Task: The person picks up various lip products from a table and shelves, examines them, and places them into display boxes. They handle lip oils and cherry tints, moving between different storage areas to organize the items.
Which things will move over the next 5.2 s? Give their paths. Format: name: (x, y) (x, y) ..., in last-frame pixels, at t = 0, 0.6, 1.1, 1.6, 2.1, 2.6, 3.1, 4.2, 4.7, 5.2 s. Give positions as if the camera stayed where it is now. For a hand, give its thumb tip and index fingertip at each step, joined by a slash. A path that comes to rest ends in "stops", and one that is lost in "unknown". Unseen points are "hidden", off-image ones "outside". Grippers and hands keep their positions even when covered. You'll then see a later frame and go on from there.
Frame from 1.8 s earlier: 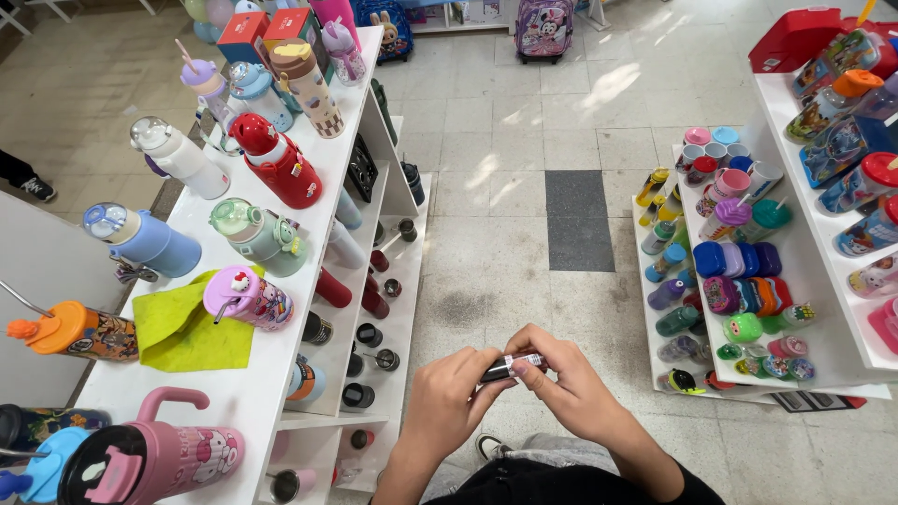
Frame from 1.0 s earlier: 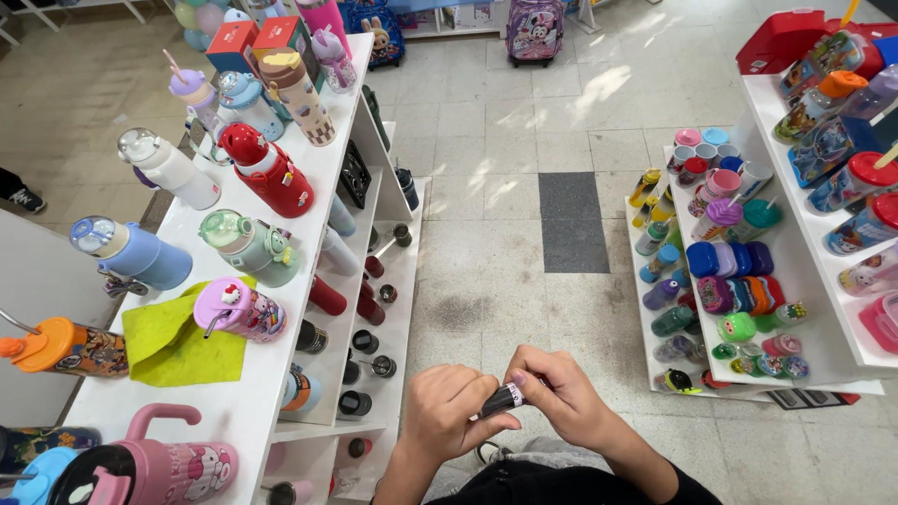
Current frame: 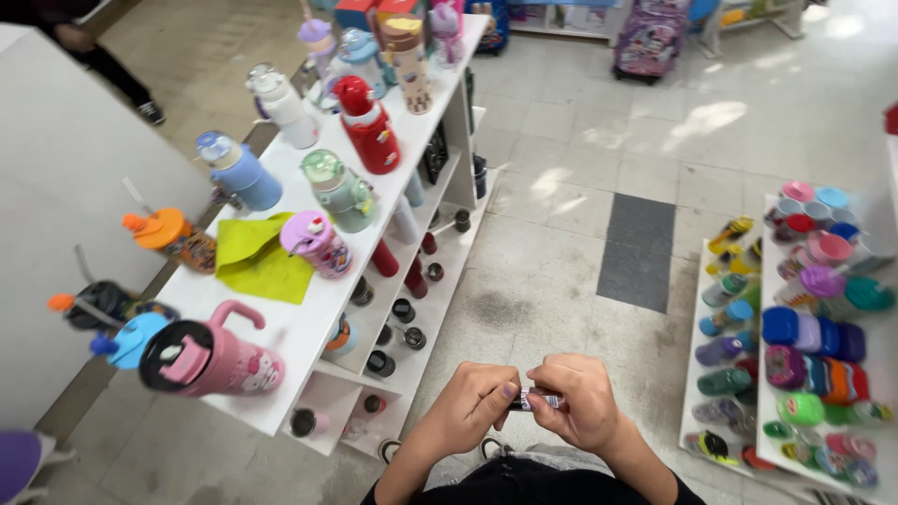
dark cherry lip tint tube with pink cap: (530, 400) (368, 427) outside outside outside outside outside hidden hidden hidden
left hand: (515, 381)/(501, 409) (355, 437)/(350, 424) outside outside outside outside outside outside outside outside
right hand: (525, 395)/(534, 376) (372, 438)/(361, 412) outside outside outside outside outside unknown

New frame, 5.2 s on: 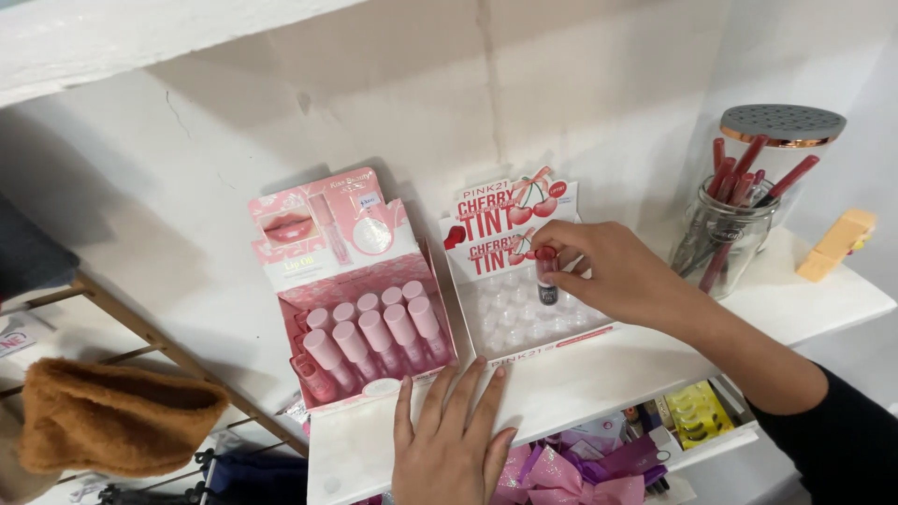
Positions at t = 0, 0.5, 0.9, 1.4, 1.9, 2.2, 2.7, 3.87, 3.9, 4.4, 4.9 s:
dark cherry lip tint tube with pink cap: (546, 275) (474, 288) (472, 293) (478, 294) (478, 294) hidden hidden hidden hidden hidden hidden
left hand: (513, 432)/(496, 370) (516, 432)/(498, 376) (519, 432)/(499, 378) (510, 437)/(488, 397) outside outside unknown
right hand: (545, 280)/(538, 255) (474, 292)/(466, 270) (481, 301)/(457, 266) (566, 407)/(546, 360) outside outside unknown

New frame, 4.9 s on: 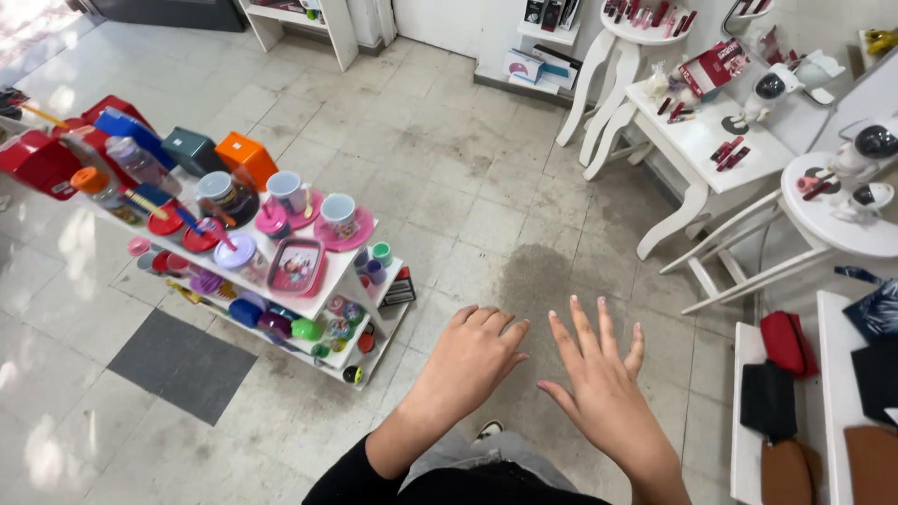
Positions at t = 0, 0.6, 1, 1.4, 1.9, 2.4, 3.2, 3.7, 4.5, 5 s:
dark lip tint tube with red cap: hidden (727, 149) (727, 149) (727, 149) (734, 148) (722, 48) outside outside outside outside
left hand: (521, 361)/(521, 326) (595, 123)/(599, 108) (654, 41)/(660, 30) (697, 33)/(700, 29) (708, 66)/(712, 64) (717, 10)/outside outside outside outside outside
right hand: (537, 381)/(549, 312) (626, 156)/(646, 121) (670, 100)/(693, 82) (741, 99)/(755, 99) (742, 148)/(740, 148) (734, 46)/(731, 47) outside outside outside outside

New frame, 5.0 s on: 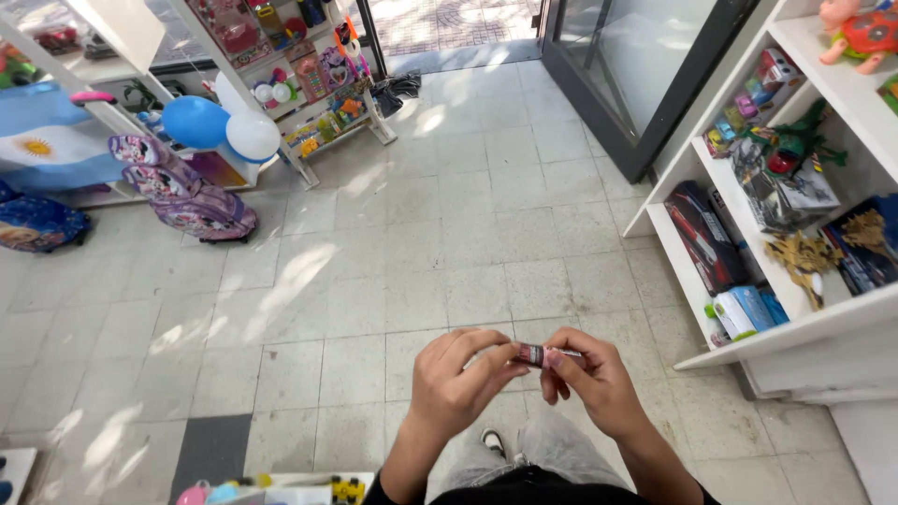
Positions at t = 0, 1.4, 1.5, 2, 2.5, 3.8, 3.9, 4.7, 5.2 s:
dark lip tint tube with red cap: (542, 356) outside outside outside outside outside outside outside outside
left hand: (524, 368)/(511, 349) outside outside outside outside outside outside outside outside
right hand: (551, 359)/(543, 366) outside outside outside outside outside outside outside outside

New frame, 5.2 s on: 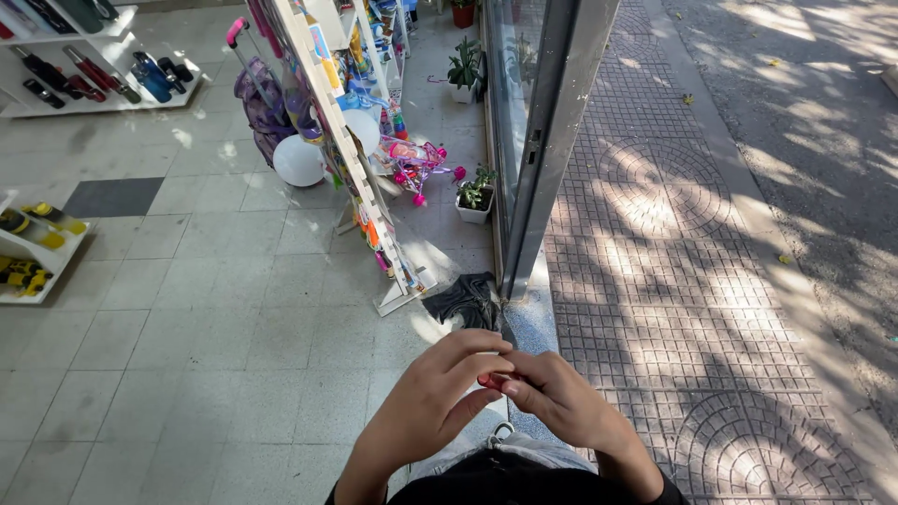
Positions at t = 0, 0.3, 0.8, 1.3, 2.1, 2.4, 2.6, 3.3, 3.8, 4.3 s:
dark lip tint tube with red cap: (497, 380) (517, 368) (519, 368) (516, 360) (499, 352) (507, 349) (507, 349) (497, 349) (482, 346) (370, 343)
left hand: (504, 397)/(503, 365) (501, 387)/(493, 361) (510, 384)/(494, 350) (505, 369)/(491, 348) (475, 357)/(477, 327) (470, 343)/(479, 321) (473, 342)/(483, 327) (461, 344)/(469, 328) (445, 344)/(453, 323) (329, 342)/(341, 323)
right hand: (502, 381)/(489, 378) (532, 359)/(526, 361) (514, 376)/(515, 363) (512, 373)/(516, 347) (494, 378)/(494, 334) (500, 370)/(494, 336) (499, 369)/(494, 340) (487, 369)/(488, 342) (471, 366)/(472, 341) (365, 365)/(362, 338)

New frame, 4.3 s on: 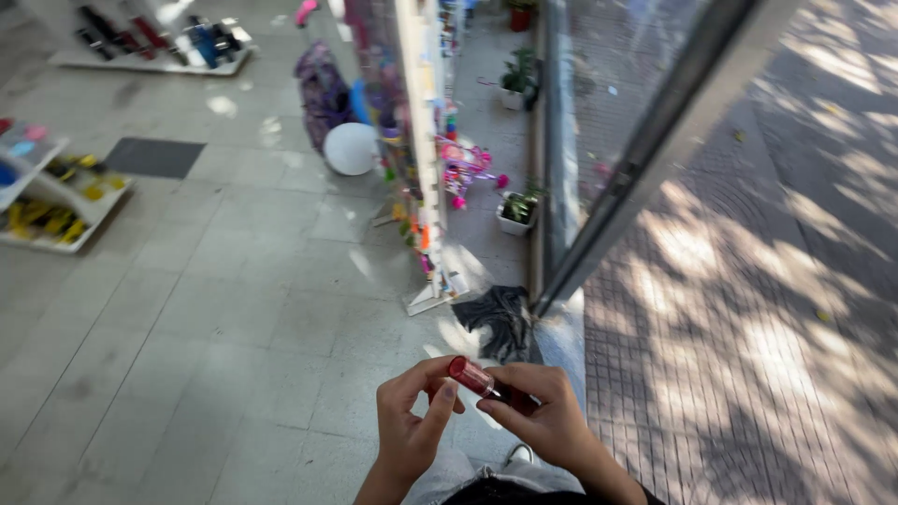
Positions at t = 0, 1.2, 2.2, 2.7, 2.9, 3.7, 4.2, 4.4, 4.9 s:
dark lip tint tube with red cap: (491, 386) (125, 148) outside outside outside outside outside outside outside
left hand: (453, 381)/(462, 360) (100, 143)/(96, 138) outside outside outside outside outside outside outside
right hand: (482, 408)/(478, 378) (152, 153)/(148, 155) outside outside outside outside outside outside outside

